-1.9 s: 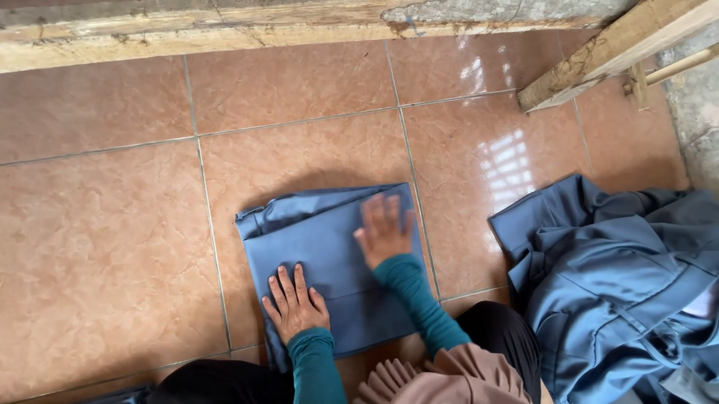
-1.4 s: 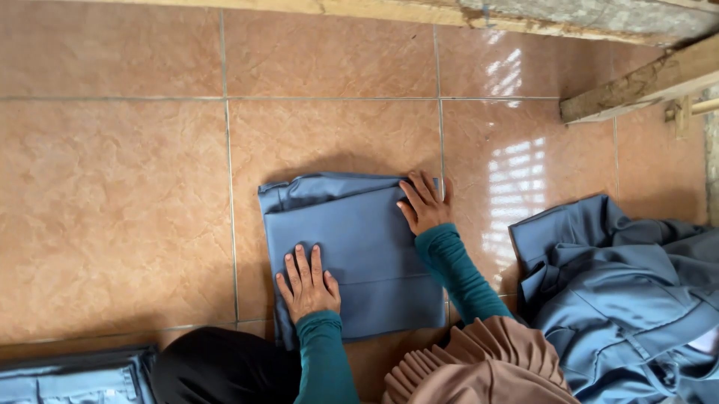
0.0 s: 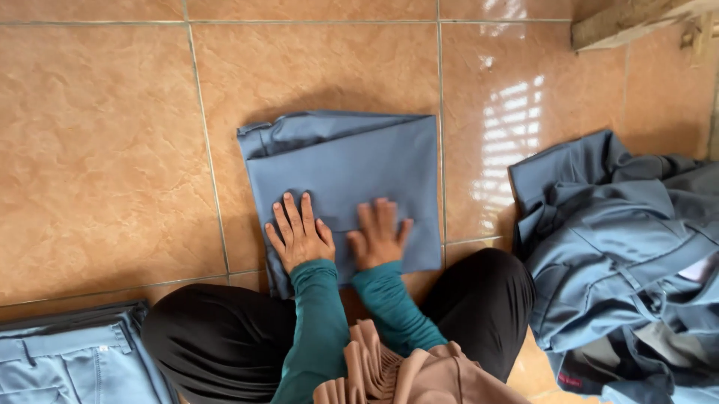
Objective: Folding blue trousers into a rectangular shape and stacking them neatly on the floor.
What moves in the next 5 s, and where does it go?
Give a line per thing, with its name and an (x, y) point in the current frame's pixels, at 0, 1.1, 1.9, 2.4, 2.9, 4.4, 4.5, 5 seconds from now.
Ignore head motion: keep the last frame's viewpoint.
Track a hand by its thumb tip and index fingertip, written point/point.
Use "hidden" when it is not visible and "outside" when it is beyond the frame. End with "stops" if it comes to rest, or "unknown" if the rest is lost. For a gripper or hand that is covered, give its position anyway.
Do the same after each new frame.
blue trousers: (346, 200) (337, 192) (334, 187) (345, 218) (285, 274) (348, 186) (350, 186) (353, 183)
left hand: (316, 221)/(305, 194) (314, 216)/(295, 193) (302, 226)/(255, 222) (310, 266)/(280, 259) (303, 357)/(254, 331) (246, 230)/(251, 217) (256, 234)/(252, 220) (260, 236)/(250, 226)
right hand: (352, 234)/(365, 207) (398, 205)/(418, 181) (393, 242)/(412, 197) (396, 273)/(403, 222) (369, 245)/(373, 232) (413, 256)/(418, 248) (414, 268)/(422, 256) (422, 272)/(426, 261)

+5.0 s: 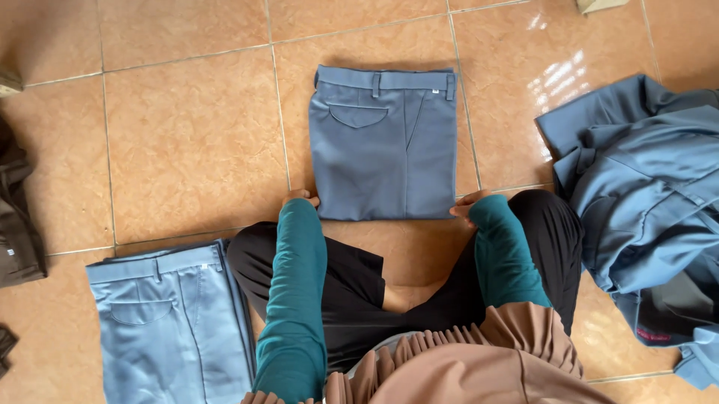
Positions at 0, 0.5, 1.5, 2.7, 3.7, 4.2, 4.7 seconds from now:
left hand: (314, 202)/(308, 197) (313, 201)/(309, 198) (314, 203)/(309, 199) (408, 161)/(406, 134) (387, 122)/(386, 98) (426, 215)/(413, 191) (408, 214)/(406, 222)
right hand: (451, 212)/(457, 208) (454, 214)/(460, 209) (449, 188)/(454, 192) (407, 180)/(418, 155) (410, 179)/(421, 153) (409, 181)/(419, 155) (441, 183)/(467, 166)

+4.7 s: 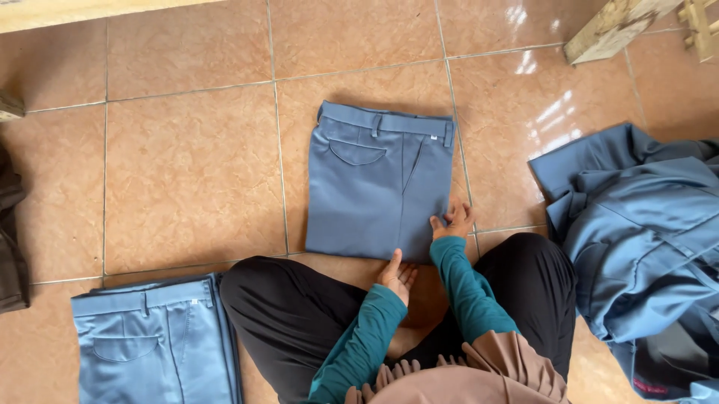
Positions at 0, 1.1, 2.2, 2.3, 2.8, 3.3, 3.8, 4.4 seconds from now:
blue trousers: (380, 183) (383, 235) (140, 382) (136, 385) (148, 387) (138, 385) outside (110, 402)
left hand: (400, 246)/(398, 253) (356, 279)/(360, 263) outside outside outside outside (182, 333)/(149, 338) (189, 327)/(159, 330)
right hand: (433, 216)/(458, 200) (473, 166)/(476, 158) (200, 300)/(211, 264) (203, 300)/(203, 268) (217, 304)/(203, 277) (221, 298)/(206, 272) (188, 321)/(169, 305) (190, 323)/(169, 306)

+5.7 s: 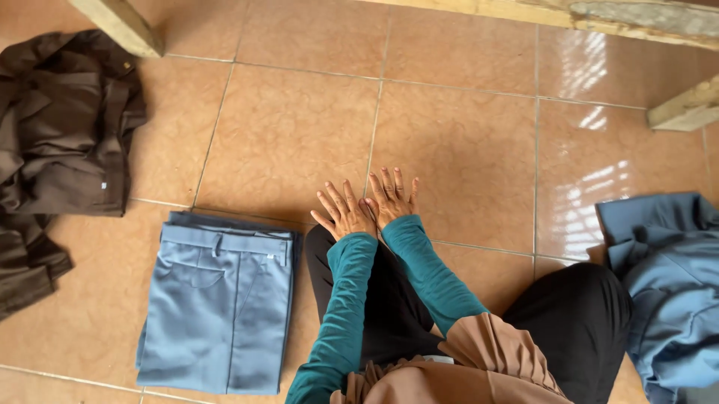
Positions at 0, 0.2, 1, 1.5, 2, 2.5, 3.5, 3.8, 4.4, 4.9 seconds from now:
left hand: (364, 201)/(345, 180) (379, 203)/(362, 180) (619, 275)/(638, 251) (687, 372)/outside (628, 326)/(684, 327) (664, 328)/(699, 319) outside (687, 284)/(694, 268) (631, 277)/(628, 266) (598, 267)/(595, 271)
right hand: (367, 200)/(371, 174) (381, 201)/(387, 176) (623, 278)/(651, 272) (688, 378)/outside outside (645, 350)/(663, 357) outside outside outside (616, 289)/(611, 290)

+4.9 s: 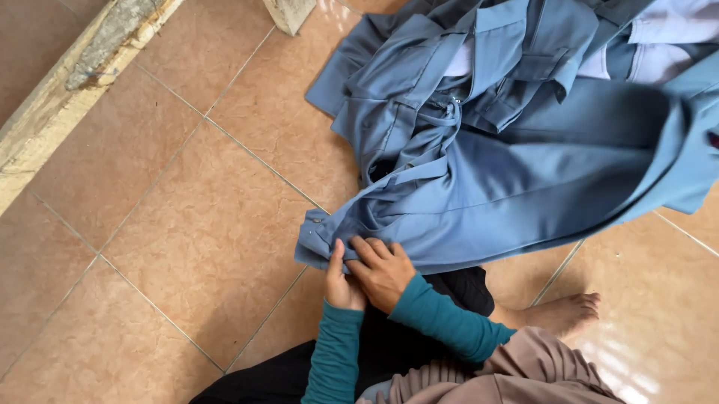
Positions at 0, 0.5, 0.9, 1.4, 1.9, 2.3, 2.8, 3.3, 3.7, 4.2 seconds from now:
blue trousers: (517, 196) (418, 217) (368, 224) (293, 256) (279, 259) (242, 276) (206, 301) (185, 326) (151, 350) (162, 336)
left hand: (343, 241)/(357, 230) (238, 261)/(242, 251) (220, 303)/(234, 292) (150, 367)/(182, 349) (236, 284)/(269, 276) (205, 322)/(223, 325) (208, 328)/(222, 328) (213, 320)/(226, 306) (172, 366)/(204, 364) (215, 323)/(222, 336)
right hand: (349, 267)/(352, 265) (340, 261)/(341, 263) (310, 272)/(306, 271) (284, 303)/(283, 305) (267, 306)/(267, 306) (281, 292)/(278, 293) (281, 291)/(281, 292) (293, 285)/(274, 283) (290, 297)/(278, 299) (316, 249)/(324, 232)

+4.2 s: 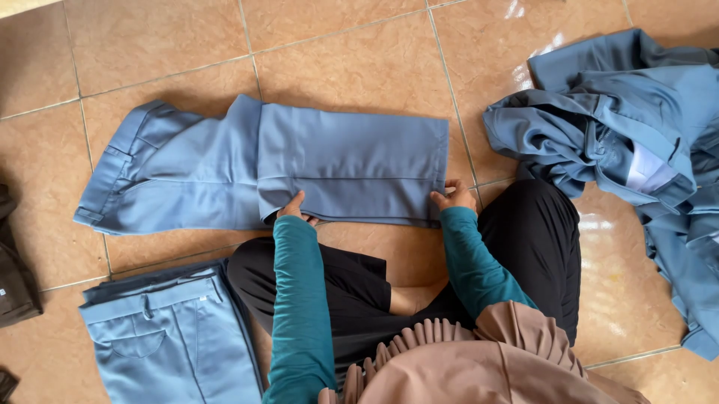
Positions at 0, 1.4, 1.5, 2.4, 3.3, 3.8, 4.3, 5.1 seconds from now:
blue trousers: (265, 168) (277, 173) (277, 172) (329, 176) (322, 171) (314, 173) (331, 173) (335, 172)
left hand: (304, 192)/(291, 205) (327, 202)/(317, 220) (340, 209)/(341, 228) (386, 182)/(380, 174) (326, 171)/(339, 175) (336, 178)/(320, 169) (348, 179)/(342, 163) (357, 171)/(350, 150)
right hand: (431, 195)/(445, 186) (458, 183)/(475, 170) (458, 182)/(475, 168) (512, 156)/(516, 120) (357, 185)/(362, 157) (449, 158)/(453, 143) (469, 160)/(486, 152) (367, 167)/(371, 145)

